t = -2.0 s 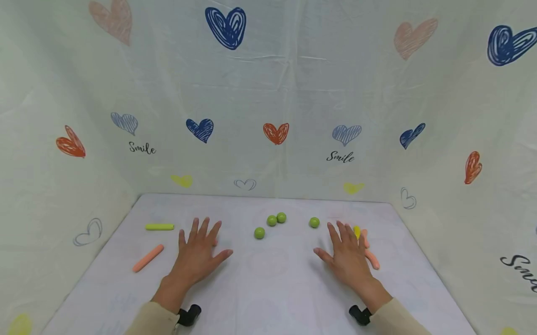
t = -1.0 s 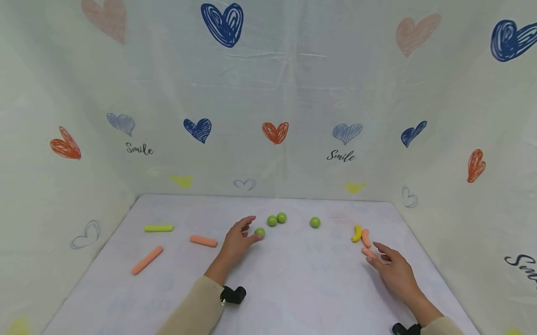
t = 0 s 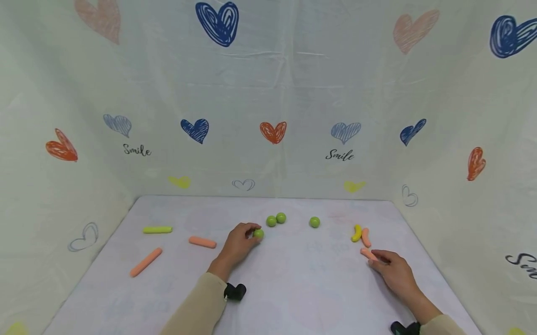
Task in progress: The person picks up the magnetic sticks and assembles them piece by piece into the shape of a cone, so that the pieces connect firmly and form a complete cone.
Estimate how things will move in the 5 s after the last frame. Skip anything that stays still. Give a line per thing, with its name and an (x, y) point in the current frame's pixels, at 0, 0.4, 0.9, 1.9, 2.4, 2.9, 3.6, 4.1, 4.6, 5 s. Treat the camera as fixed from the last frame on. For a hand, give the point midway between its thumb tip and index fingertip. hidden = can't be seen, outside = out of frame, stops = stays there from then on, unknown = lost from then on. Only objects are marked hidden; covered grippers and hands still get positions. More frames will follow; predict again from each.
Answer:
green magnetic ball: (258, 234) (258, 238) (257, 242) (257, 243) (265, 249) (275, 253) stops
curved pink magnetic stick: (370, 255) (368, 258) (364, 258) (343, 249) (326, 247) (304, 247) (294, 249) (292, 251) (291, 251) (289, 262)
left hand: (258, 236) (260, 240) (259, 247) (256, 246) (267, 254) (275, 256) stops
right hand: (372, 257) (369, 260) (365, 259) (342, 252) (327, 250) (303, 250) (290, 253) (289, 255) (288, 256) (282, 261)

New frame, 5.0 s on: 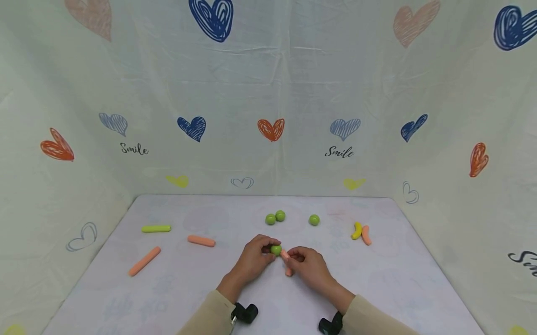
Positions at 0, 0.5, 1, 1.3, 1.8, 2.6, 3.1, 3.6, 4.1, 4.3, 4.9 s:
curved pink magnetic stick: (288, 261) (269, 263) (267, 261) stops
curved yellow magnetic stick: (357, 231) (357, 231) (357, 231) (357, 231) (357, 231) (357, 231) (358, 229) (357, 227) (356, 225) (352, 225) (326, 233)
left hand: (275, 253) (268, 254) (270, 265) stops
right hand: (281, 259) (272, 273) (284, 270) (301, 261) (348, 238) (356, 230) (355, 231) (353, 230) (351, 227) (348, 228) (322, 236)

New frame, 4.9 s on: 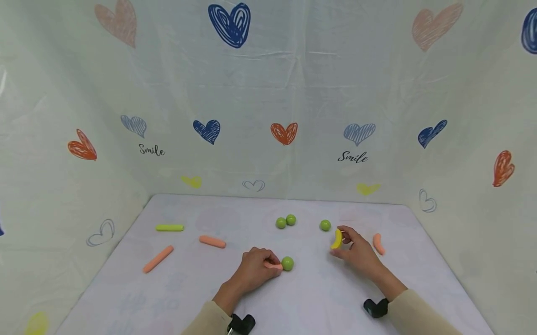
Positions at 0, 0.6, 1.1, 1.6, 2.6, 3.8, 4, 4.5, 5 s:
green magnetic ball: (287, 263) (288, 265) (288, 266) (291, 266) (296, 265) (298, 266) stops
curved pink magnetic stick: (274, 266) (274, 267) (275, 268) (276, 269) (286, 273) (295, 282) (295, 281) (293, 286) (293, 286)
curved yellow magnetic stick: (338, 239) (307, 247) (299, 251) (299, 250) (296, 249) (289, 250) (290, 250) stops
left hand: (279, 271) (280, 272) (280, 273) (283, 274) (289, 279) (292, 288) (291, 285) (275, 247) (276, 223)
right hand: (333, 242) (301, 250) (294, 253) (294, 252) (297, 256) (294, 268) stops

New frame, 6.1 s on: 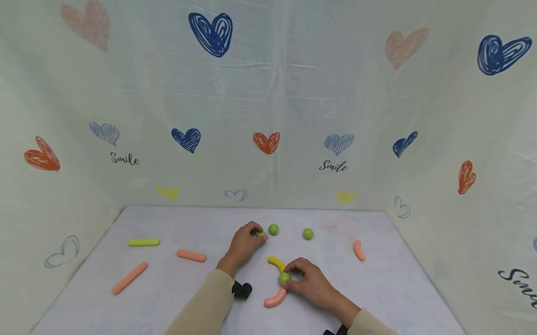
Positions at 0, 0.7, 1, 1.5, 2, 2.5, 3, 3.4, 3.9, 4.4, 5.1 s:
green magnetic ball: (284, 279) (284, 279) (285, 280) (285, 279) (284, 279) (285, 279) (281, 283) (278, 285) (278, 284) (273, 284) (252, 282)
curved pink magnetic stick: (276, 300) (276, 300) (276, 300) (276, 300) (276, 300) (276, 300) (269, 301) (264, 299) (264, 299) (249, 282) (230, 259)
curved yellow magnetic stick: (277, 262) (277, 262) (277, 262) (277, 262) (277, 262) (278, 262) (279, 265) (281, 266) (279, 266) (279, 266) (269, 284)
green magnetic ball: (261, 234) (259, 242) (257, 249) (261, 255) (263, 257) (263, 258) (267, 256) (270, 256) (271, 256) (271, 256) (280, 269)
left hand: (262, 237) (259, 244) (257, 252) (261, 257) (263, 260) (264, 261) (267, 259) (267, 261) (272, 285) (274, 291) (253, 289)

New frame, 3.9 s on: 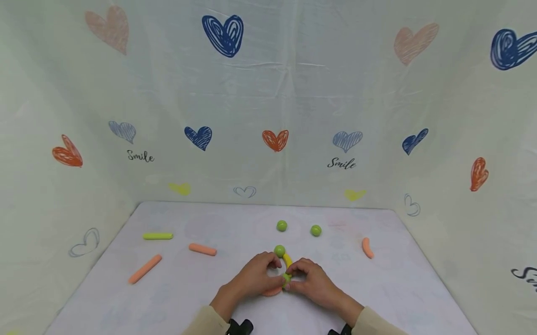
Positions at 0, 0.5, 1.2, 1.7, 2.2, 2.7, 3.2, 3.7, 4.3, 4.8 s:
green magnetic ball: (286, 278) (282, 278) (261, 275) hidden hidden hidden hidden hidden hidden hidden
curved pink magnetic stick: (273, 292) (258, 275) (239, 253) (255, 245) (252, 248) (259, 244) stops
curved yellow magnetic stick: (288, 261) (287, 261) (277, 278) (277, 276) (277, 274) (273, 276) stops
green magnetic ball: (279, 250) (280, 251) (288, 263) (287, 266) (287, 266) (285, 272) stops
left hand: (281, 279) (282, 285) (262, 282) (266, 272) (278, 279) (274, 282) stops
right hand: (282, 283) (283, 283) (286, 280) (286, 280) (290, 277) (305, 271) (328, 259) (361, 244) (367, 246) (359, 252)

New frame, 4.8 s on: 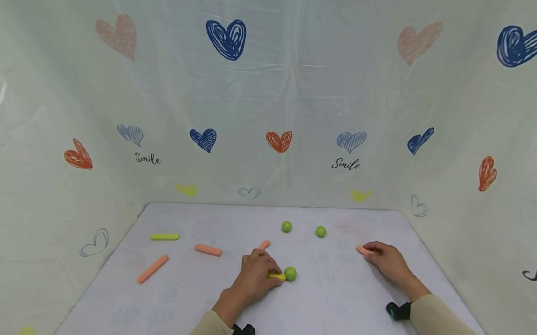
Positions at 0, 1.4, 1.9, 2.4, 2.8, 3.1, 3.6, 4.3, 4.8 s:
curved yellow magnetic stick: (277, 276) (277, 276) (278, 276) (277, 277) (278, 277) (278, 278) (282, 279) (284, 281) (287, 285)
curved pink magnetic stick: (365, 250) (359, 246) (360, 246) (358, 246) (347, 248) (328, 254) (310, 259) (306, 261) (303, 260)
left hand: (279, 282) (279, 282) (279, 282) (280, 283) (280, 284) (280, 284) (284, 286) (286, 287) (287, 291)
right hand: (365, 253) (356, 247) (357, 248) (355, 248) (343, 251) (324, 256) (305, 261) (302, 263) (301, 265)

